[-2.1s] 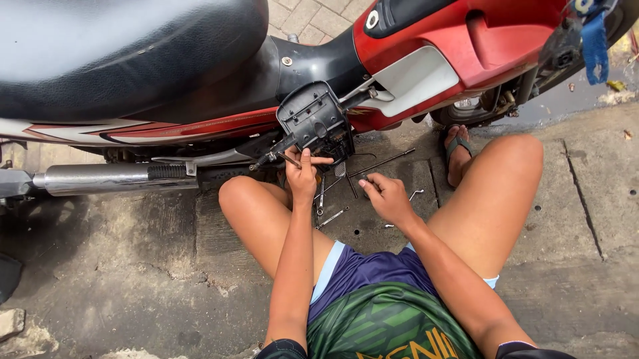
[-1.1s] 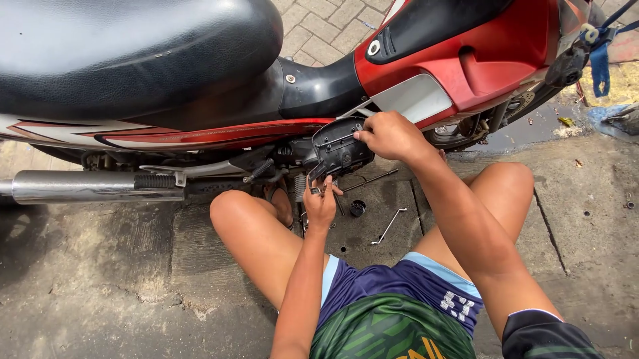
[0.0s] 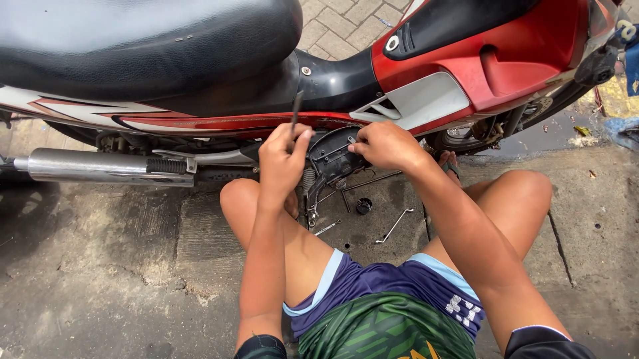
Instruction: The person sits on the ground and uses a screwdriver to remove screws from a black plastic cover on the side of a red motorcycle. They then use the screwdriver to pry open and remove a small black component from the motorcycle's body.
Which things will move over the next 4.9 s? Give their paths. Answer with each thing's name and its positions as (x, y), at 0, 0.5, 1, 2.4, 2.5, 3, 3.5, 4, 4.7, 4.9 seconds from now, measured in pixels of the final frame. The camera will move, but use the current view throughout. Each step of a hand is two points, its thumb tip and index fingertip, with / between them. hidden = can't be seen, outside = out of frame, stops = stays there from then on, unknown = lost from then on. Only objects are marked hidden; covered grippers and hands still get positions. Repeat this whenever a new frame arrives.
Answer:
yellow-handled screwdriver: (294, 125) (325, 133) (314, 129) stops
left hand: (307, 131)/(314, 131) (341, 137)/(341, 130) (347, 150)/(341, 138) (349, 149)/(341, 145) (347, 149)/(339, 145) (351, 149)/(342, 149) stops
right hand: (353, 147)/(361, 152) (354, 151)/(361, 151) (354, 152)/(358, 150) (357, 151)/(361, 155) (357, 152)/(361, 156) (362, 141)/(362, 148) (360, 144)/(362, 150) (359, 146)/(362, 150) (368, 133)/(359, 132) (376, 140)/(355, 129)

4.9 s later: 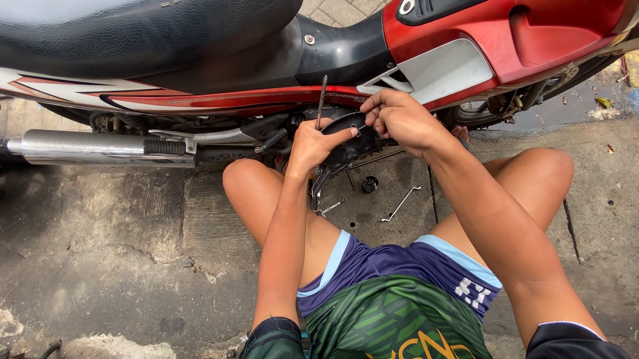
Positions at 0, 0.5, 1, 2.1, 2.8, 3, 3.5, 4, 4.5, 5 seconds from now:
yellow-handled screwdriver: (319, 117) (319, 116) (317, 116) (315, 114) (324, 110) (325, 109) (327, 109) (331, 107) (327, 106) (325, 105)
left hand: (357, 134)/(346, 135) (358, 130)/(347, 132) (354, 133)/(343, 134) (351, 133)/(340, 132) (357, 133)/(349, 126) stops
right hand: (386, 124)/(363, 112) (373, 118)/(357, 107) (354, 114)/(353, 115) (348, 121)/(351, 119) (361, 117)/(364, 121) (362, 118)/(367, 119) (357, 117)/(368, 115) (360, 117)/(374, 114) (363, 120)/(369, 111) (365, 115)/(368, 113)

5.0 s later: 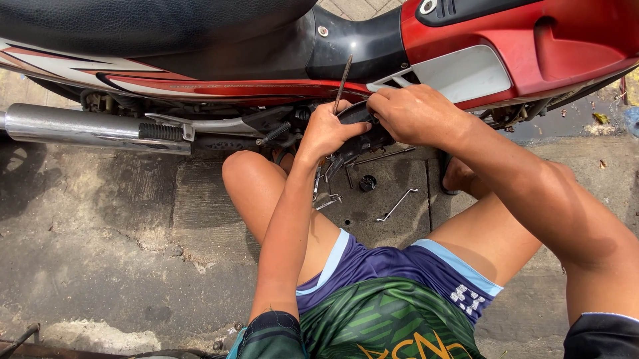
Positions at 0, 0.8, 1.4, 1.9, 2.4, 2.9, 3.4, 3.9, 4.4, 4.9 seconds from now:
black plastic cover with hoses: (361, 137) (364, 137) (364, 137) (364, 131) (367, 127) (365, 128) (367, 128) (367, 129) (369, 139) (370, 152)
yellow-handled screwdriver: (337, 99) (342, 99) (341, 98) (335, 95) (335, 94) (333, 95) (334, 96) (334, 97) (334, 119) (333, 136)
left hand: (370, 127)/(362, 119) (372, 126)/(365, 119) (371, 126)/(362, 118) (369, 122)/(360, 116) (370, 121)/(360, 114) (366, 121)/(357, 115) (370, 121)/(360, 114) (370, 123)/(361, 116) (371, 142)/(362, 132) (368, 157)/(361, 148)
right hand: (379, 113)/(381, 110) (374, 120)/(388, 107) (378, 112)/(385, 111) (389, 110)/(392, 104) (431, 97)/(406, 105) (398, 112)/(395, 109) (390, 120)/(396, 111) (394, 116)/(391, 114) (391, 137)/(392, 129) (404, 143)/(401, 142)

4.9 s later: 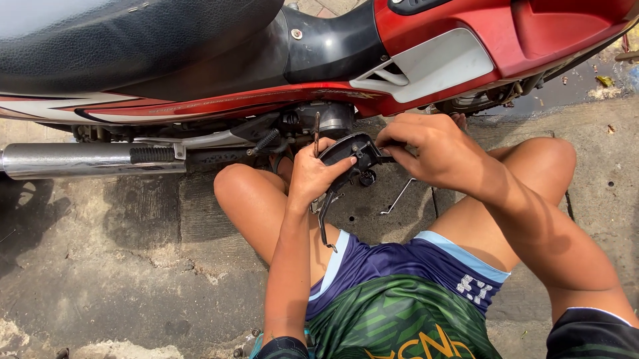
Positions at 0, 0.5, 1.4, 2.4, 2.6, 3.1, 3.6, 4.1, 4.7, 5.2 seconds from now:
black plastic cover with hoses: (353, 157) (368, 162) stops
yellow-handled screwdriver: (316, 143) (338, 155) (346, 158) stops
left hand: (354, 160)/(346, 151) (368, 172)/(359, 165) (375, 174)/(365, 166) (376, 171)/(366, 163) stops
right hand: (384, 146)/(380, 145) (393, 174)/(392, 168) (388, 172)/(389, 175) (391, 174)/(394, 175) (393, 170)/(398, 171) (394, 170)/(396, 171) (394, 171)/(394, 171) (397, 169)/(400, 171) (390, 166)/(394, 170) (386, 165)/(393, 166)

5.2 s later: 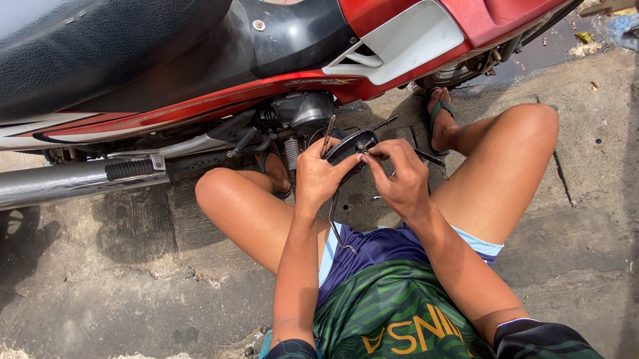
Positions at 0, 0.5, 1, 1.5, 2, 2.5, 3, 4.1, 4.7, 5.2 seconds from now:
black plastic cover with hoses: (351, 149) (353, 149) (357, 147) (354, 147) (354, 146) (352, 147) (349, 145) (333, 139) (330, 136) (321, 149)
yellow-handled screwdriver: (326, 145) (327, 144) (333, 143) (330, 142) (330, 141) (326, 138) (318, 132) (515, 112) (440, 236) (485, 235)
left hand: (361, 157)/(347, 153) (362, 157)/(348, 153) (364, 157)/(351, 150) (363, 158)/(348, 152) (364, 156)/(350, 150) (362, 156)/(348, 149) (353, 150)/(341, 143) (334, 138)/(316, 122) (337, 134)/(316, 118) (328, 145)/(309, 130)
right hand: (365, 152)/(372, 152) (369, 155)/(367, 153) (368, 151)/(376, 161) (368, 158)/(373, 153) (367, 151)/(374, 158) (368, 155)/(372, 158) (364, 160)/(371, 162) (634, 19)/(550, 22) (439, 224)/(413, 193) (514, 251)/(459, 180)

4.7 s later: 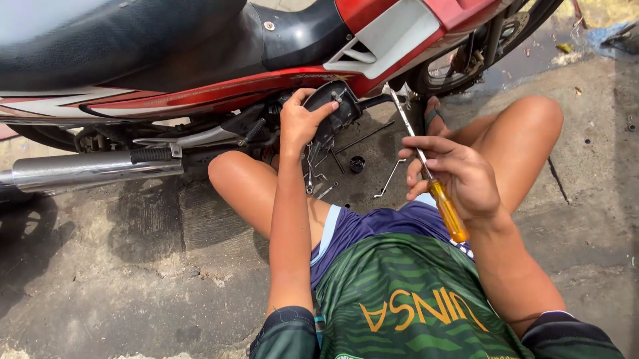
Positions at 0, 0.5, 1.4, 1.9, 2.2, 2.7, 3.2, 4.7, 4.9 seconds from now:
black plastic cover with hoses: (333, 109) (326, 120) (347, 112) (357, 122) (357, 123) (355, 122) (364, 125) (362, 121) (363, 120)
yellow-handled screwdriver: (429, 177) (464, 162) (445, 131) (448, 117) (430, 119) (420, 121) (412, 122) (406, 129) (396, 137)
left hand: (340, 105)/(322, 94) (332, 114)/(315, 104) (352, 112)/(336, 98) (362, 124)/(347, 112) (362, 127)/(349, 115) (360, 128)/(349, 116) (370, 129)/(359, 116) (355, 111)/(349, 106) (357, 111)/(354, 106)
right hand: (427, 164)/(405, 142) (489, 173)/(440, 116) (433, 153)/(420, 98) (416, 108)/(400, 114) (401, 111)/(386, 119) (392, 113)/(380, 116) (387, 112)/(382, 114) (379, 119)/(381, 113) (374, 126)/(375, 116)

